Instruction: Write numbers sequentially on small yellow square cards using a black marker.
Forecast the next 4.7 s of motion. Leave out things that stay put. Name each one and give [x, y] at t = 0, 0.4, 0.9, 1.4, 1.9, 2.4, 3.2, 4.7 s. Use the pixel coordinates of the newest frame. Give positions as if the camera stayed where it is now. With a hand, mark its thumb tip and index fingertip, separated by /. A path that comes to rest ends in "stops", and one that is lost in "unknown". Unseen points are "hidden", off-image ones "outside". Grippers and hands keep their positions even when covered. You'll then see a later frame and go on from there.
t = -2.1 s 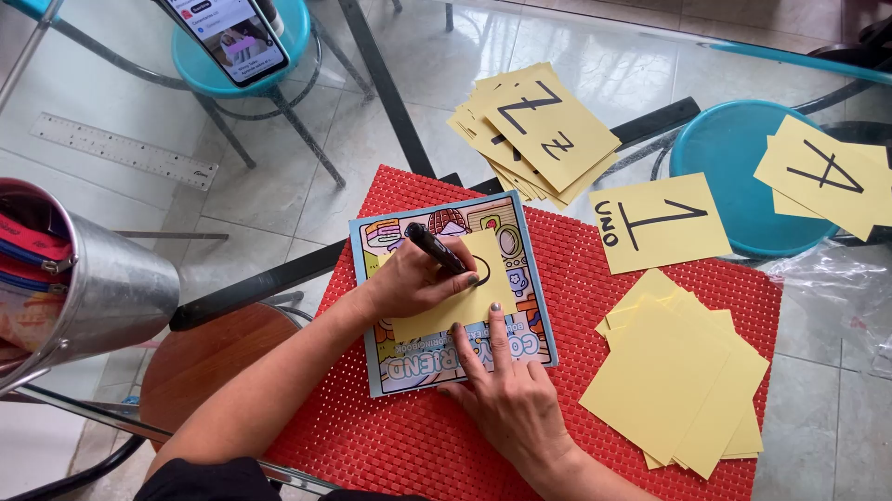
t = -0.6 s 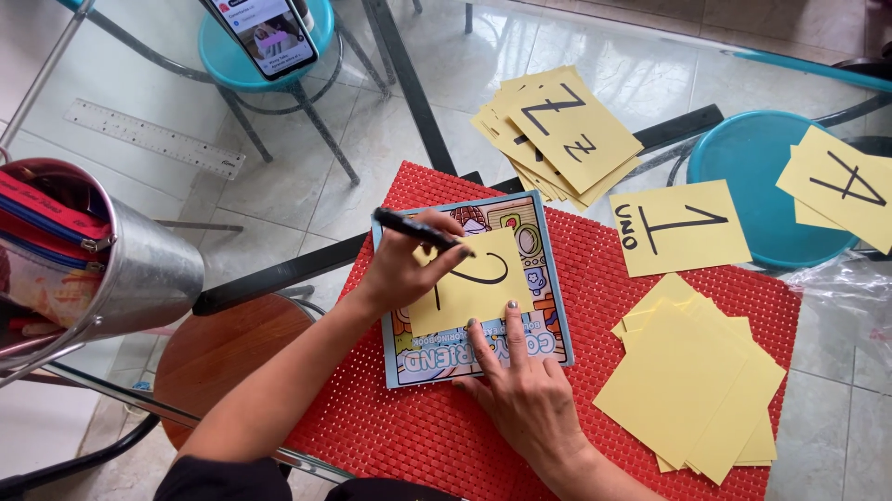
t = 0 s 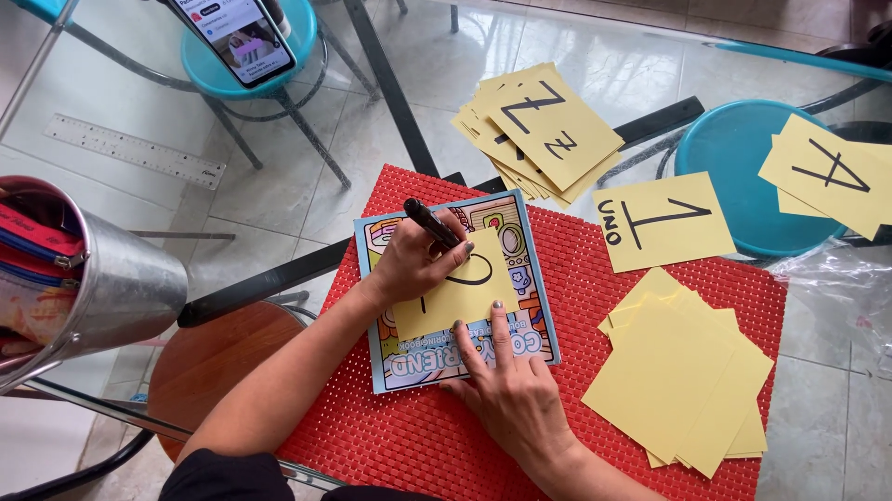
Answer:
black marker: [436, 227] [444, 236] [450, 243] [435, 240] [395, 232] [357, 249] [375, 296] [427, 228]
left hand: [467, 247]/[462, 246] [479, 254]/[472, 252] [485, 271]/[479, 264] [467, 273]/[462, 267] [429, 261]/[425, 254] [407, 258]/[400, 245] [418, 293]/[411, 291] [470, 249]/[463, 246]

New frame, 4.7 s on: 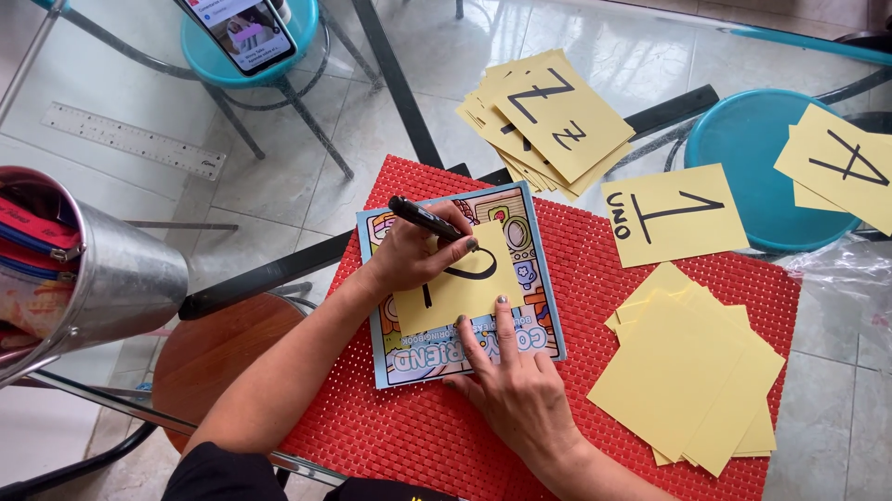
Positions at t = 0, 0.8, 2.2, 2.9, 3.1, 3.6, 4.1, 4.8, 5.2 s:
black marker: [429, 223] [439, 228] [440, 229] [433, 228] [433, 226] [433, 226] [446, 239] [442, 240] [417, 226]
left hand: [473, 244]/[466, 241] [476, 247]/[472, 243] [480, 250]/[475, 245] [472, 249]/[463, 246] [469, 245]/[463, 241] [473, 243]/[466, 241] [487, 258]/[482, 247] [479, 269]/[471, 261] [455, 256]/[450, 253]

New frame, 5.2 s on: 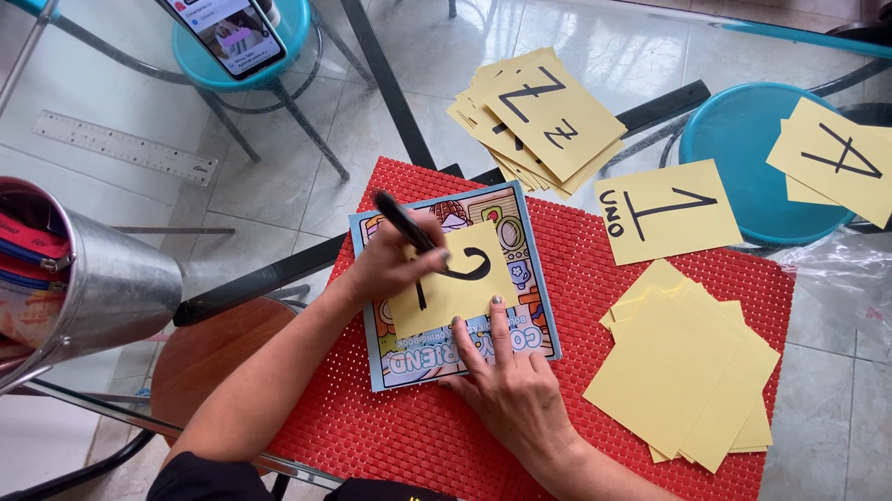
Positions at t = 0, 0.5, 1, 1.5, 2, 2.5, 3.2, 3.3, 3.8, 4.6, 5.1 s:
black marker: [407, 228] [343, 244] [358, 266] [381, 251] [391, 266] [397, 301] [396, 301] [399, 300] [395, 282] [383, 255] [382, 255]
yellow card with number 2: [452, 280] [440, 286] [460, 284] [468, 281] stops
left hand: [446, 257]/[440, 255] [397, 252]/[398, 236] [409, 280]/[406, 267] [423, 256]/[415, 254] [433, 263]/[424, 265] [439, 298]/[429, 302] [443, 305]/[436, 304] [445, 303]/[438, 300] [441, 285]/[436, 280] [430, 255]/[425, 251] [427, 252]/[421, 252]
right hand: [441, 372]/[461, 317] [445, 375]/[464, 316] [463, 370]/[484, 316] [441, 381]/[457, 322] [447, 373]/[460, 320] stops

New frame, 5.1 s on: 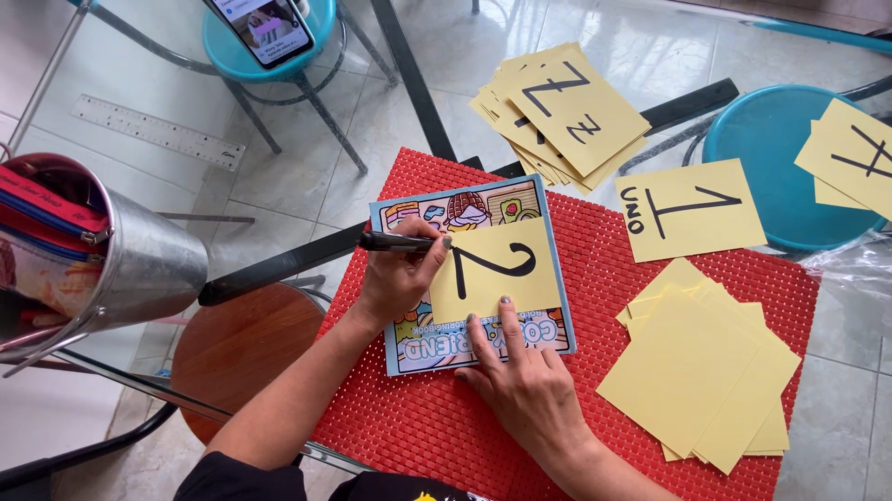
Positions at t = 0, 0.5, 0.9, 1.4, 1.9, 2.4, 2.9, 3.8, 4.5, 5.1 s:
black marker: [401, 244] [405, 325] [445, 367] [526, 320] [554, 313] [491, 340] [542, 370] [396, 232] [455, 218] [458, 222]
yellow card with number 2: [492, 270] [471, 286] [490, 296] [568, 251] [610, 237] [622, 237] stops
yellow card with number 3: [679, 370] [679, 370] [676, 374] [674, 363] [673, 356] [666, 359] [664, 361] [465, 274] [464, 264] [466, 264]
left hand: [446, 243]/[440, 242] [449, 297]/[454, 282] [477, 381]/[488, 321] [559, 341]/[566, 277] [591, 333]/[604, 273] [525, 346]/[536, 297] [581, 387]/[591, 334] [440, 232]/[451, 209] [497, 234]/[496, 221] [497, 234]/[495, 228]
right hand: [462, 364]/[475, 314] [527, 361]/[553, 312] [658, 368]/[732, 311] [627, 395]/[696, 321] [622, 405]/[668, 345] [658, 371]/[734, 323] [686, 361]/[751, 331] [478, 348]/[506, 301] [460, 355]/[482, 300] [462, 352]/[488, 301]

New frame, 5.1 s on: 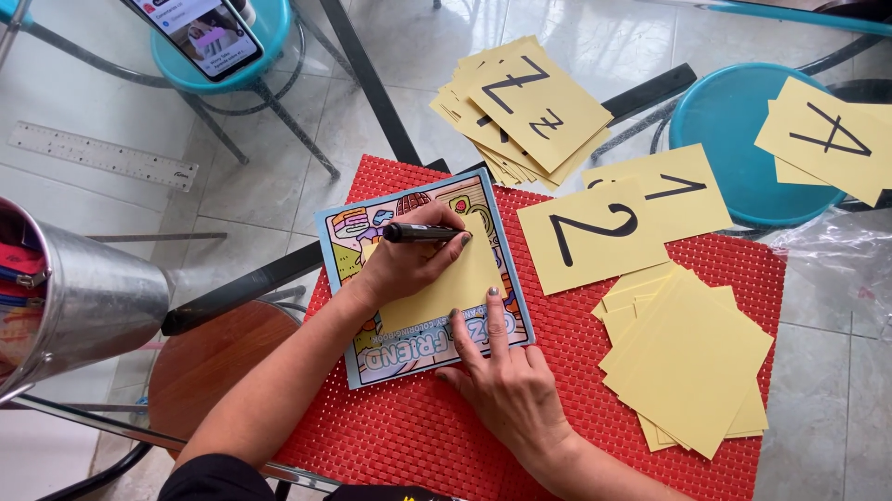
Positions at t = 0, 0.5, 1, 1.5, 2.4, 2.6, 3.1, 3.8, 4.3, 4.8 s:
black marker: [424, 232] [433, 269] [435, 267] [400, 249] [376, 279] [356, 269] [363, 240] [371, 233] [369, 240] [351, 268]
left hand: [465, 242]/[462, 236] [470, 279]/[468, 274] [472, 283]/[470, 275] [436, 264]/[438, 254] [414, 299]/[413, 293] [395, 292]/[393, 286] [400, 264]/[397, 259] [409, 254]/[412, 247] [405, 259]/[407, 254] [391, 285]/[390, 281]

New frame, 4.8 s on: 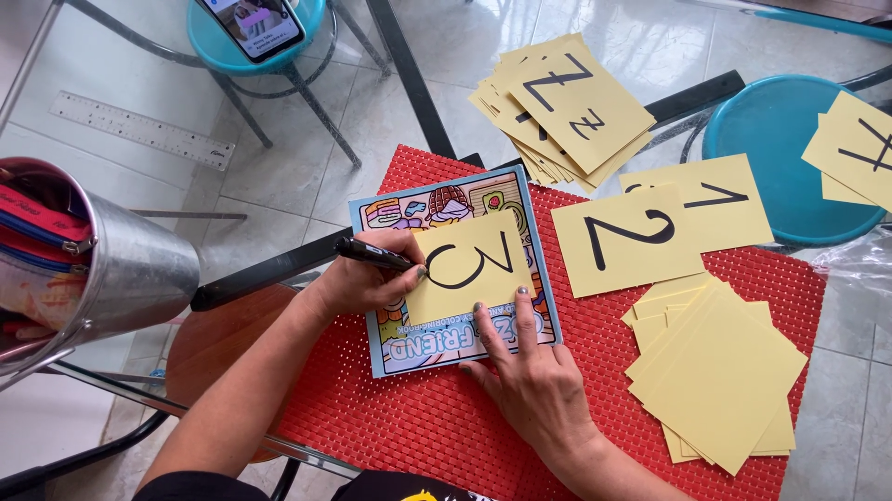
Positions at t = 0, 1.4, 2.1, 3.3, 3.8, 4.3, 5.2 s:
black marker: [378, 256] [442, 248] [447, 222] [414, 216] [448, 227] [461, 236] [393, 218]
yellow card with number 3: [467, 269] [467, 268] [465, 269] [459, 276] [462, 298] [462, 298] [466, 285]
left hand: [416, 275]/[416, 271] [474, 267]/[473, 261] [491, 234]/[486, 225] [465, 234]/[461, 226] [482, 256]/[488, 247] [489, 261]/[488, 254] [446, 240]/[444, 230]
right hand: [463, 357]/[483, 301] [464, 356]/[483, 303] [465, 358]/[482, 303] [463, 362]/[485, 304] [480, 339]/[521, 321] [482, 335]/[521, 320] [479, 337]/[515, 309]

